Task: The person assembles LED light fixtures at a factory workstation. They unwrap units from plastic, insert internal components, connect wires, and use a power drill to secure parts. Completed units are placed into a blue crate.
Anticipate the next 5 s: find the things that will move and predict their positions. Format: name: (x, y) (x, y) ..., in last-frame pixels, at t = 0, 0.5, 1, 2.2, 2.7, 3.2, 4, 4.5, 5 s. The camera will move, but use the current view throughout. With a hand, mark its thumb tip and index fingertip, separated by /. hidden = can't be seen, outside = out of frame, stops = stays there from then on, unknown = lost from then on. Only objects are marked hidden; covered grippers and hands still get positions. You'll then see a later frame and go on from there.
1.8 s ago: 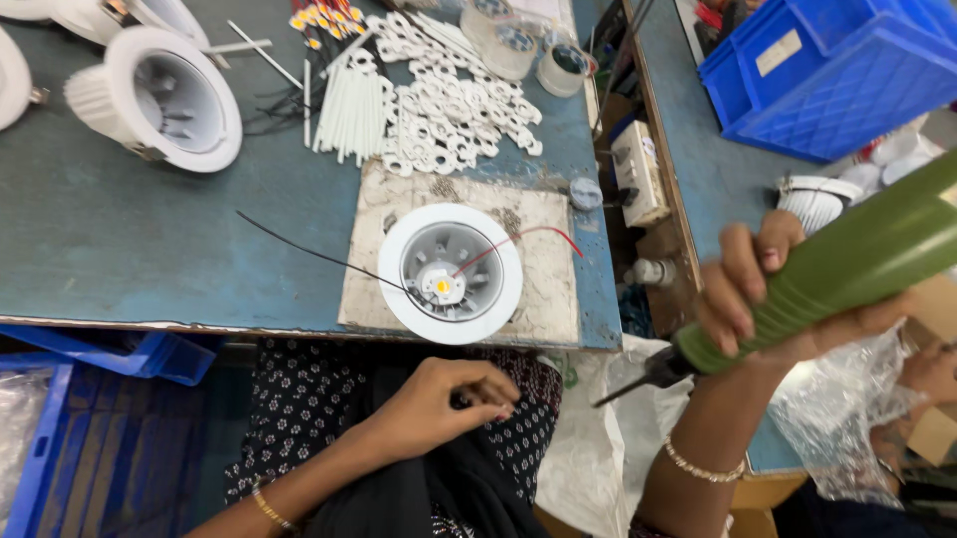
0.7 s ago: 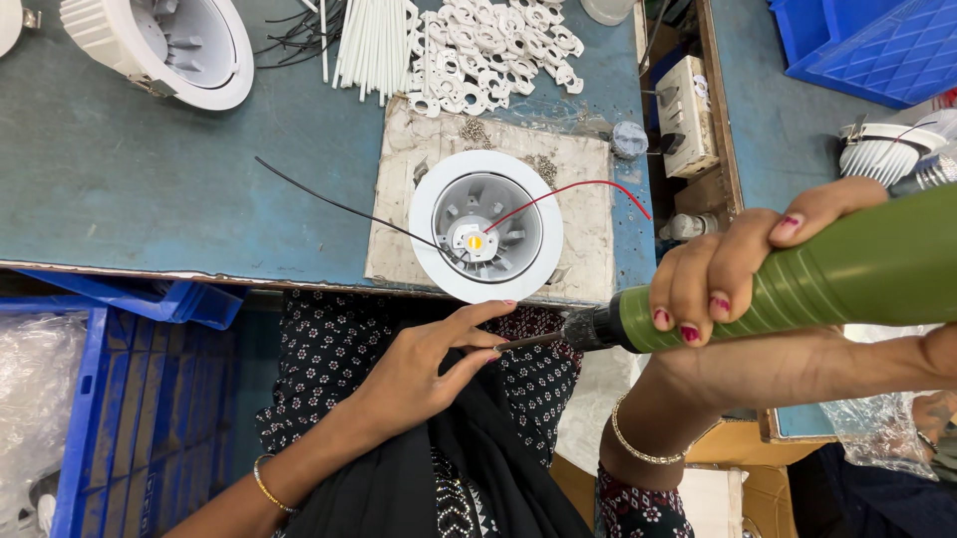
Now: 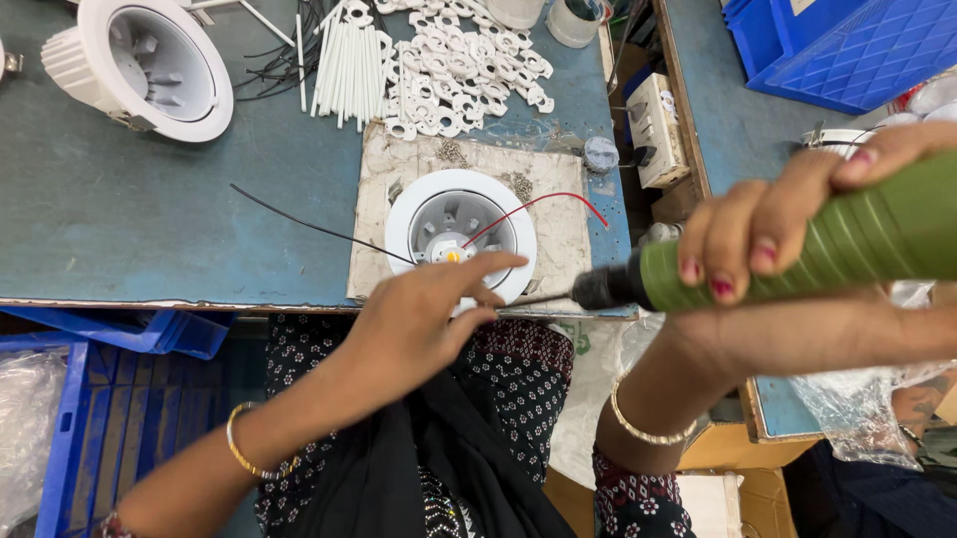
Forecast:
green electric screwdriver: (815, 244) (712, 99) (684, 94) (675, 96) (661, 93) (665, 99) (669, 79) (669, 96) (924, 213)
left hand: (488, 317)/(513, 258) (471, 259)/(506, 215) (464, 259)/(482, 232) (462, 253)/(455, 248) (462, 254)/(455, 253) (463, 254)/(457, 253) (466, 254)/(456, 250) (465, 257)/(460, 258) (461, 279)/(458, 253)
right hand: outside/(828, 196) (783, 161)/(636, 116) (719, 157)/(601, 125) (692, 162)/(587, 132) (676, 154)/(571, 135) (665, 165)/(567, 142) (681, 156)/(573, 136) (679, 191)/(570, 149) outside/(875, 192)

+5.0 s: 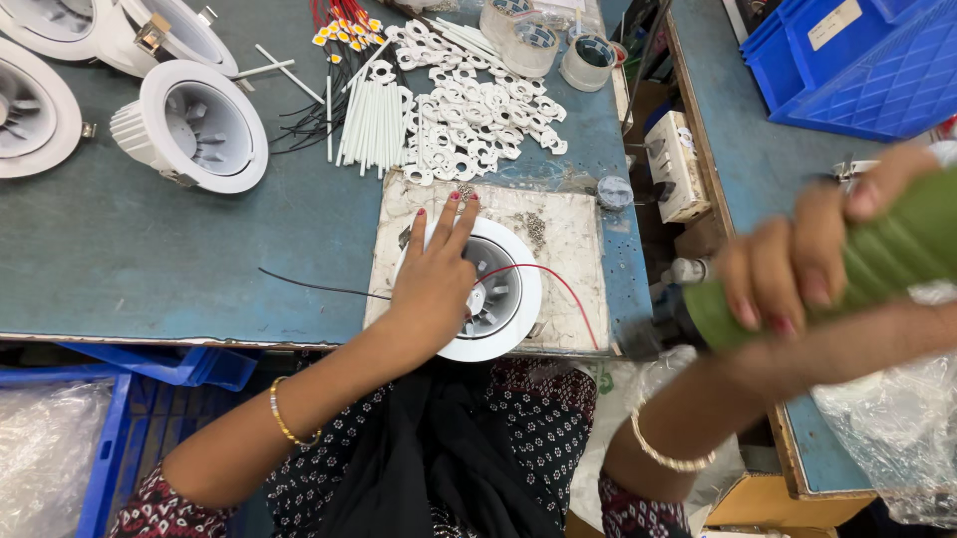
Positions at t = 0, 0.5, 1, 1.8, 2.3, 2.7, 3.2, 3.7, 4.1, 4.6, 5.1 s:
green electric screwdriver: (852, 262) (812, 395) (760, 355) (750, 335) (783, 57) stops
left hand: (459, 313)/(457, 288) (475, 249)/(480, 231) (431, 267)/(397, 251) (403, 267)/(399, 257) (439, 356)/(444, 287) (466, 339)/(444, 274) (345, 279)/(347, 248) (464, 276)/(462, 276) (464, 271)/(464, 272) stops
right hand: outside/(843, 233) (892, 447)/(747, 407) (830, 402)/(707, 364) (828, 379)/(703, 338) (760, 280)/(833, 273) (510, 280)/(513, 247) (563, 245)/(538, 248) (536, 272)/(522, 278) (537, 273)/(524, 282) (536, 276)/(525, 277) (574, 269)/(572, 263)

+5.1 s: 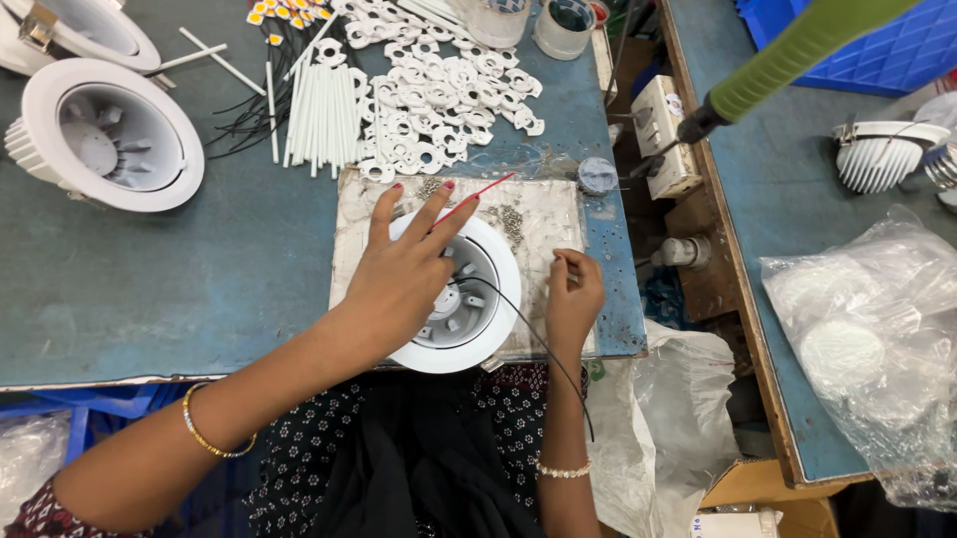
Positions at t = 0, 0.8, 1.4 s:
left hand: (431, 280)/(429, 278) (423, 304)/(434, 274) (429, 279)/(429, 279)
right hand: (558, 262)/(556, 254) (520, 234)/(523, 228) (523, 233)/(529, 227)

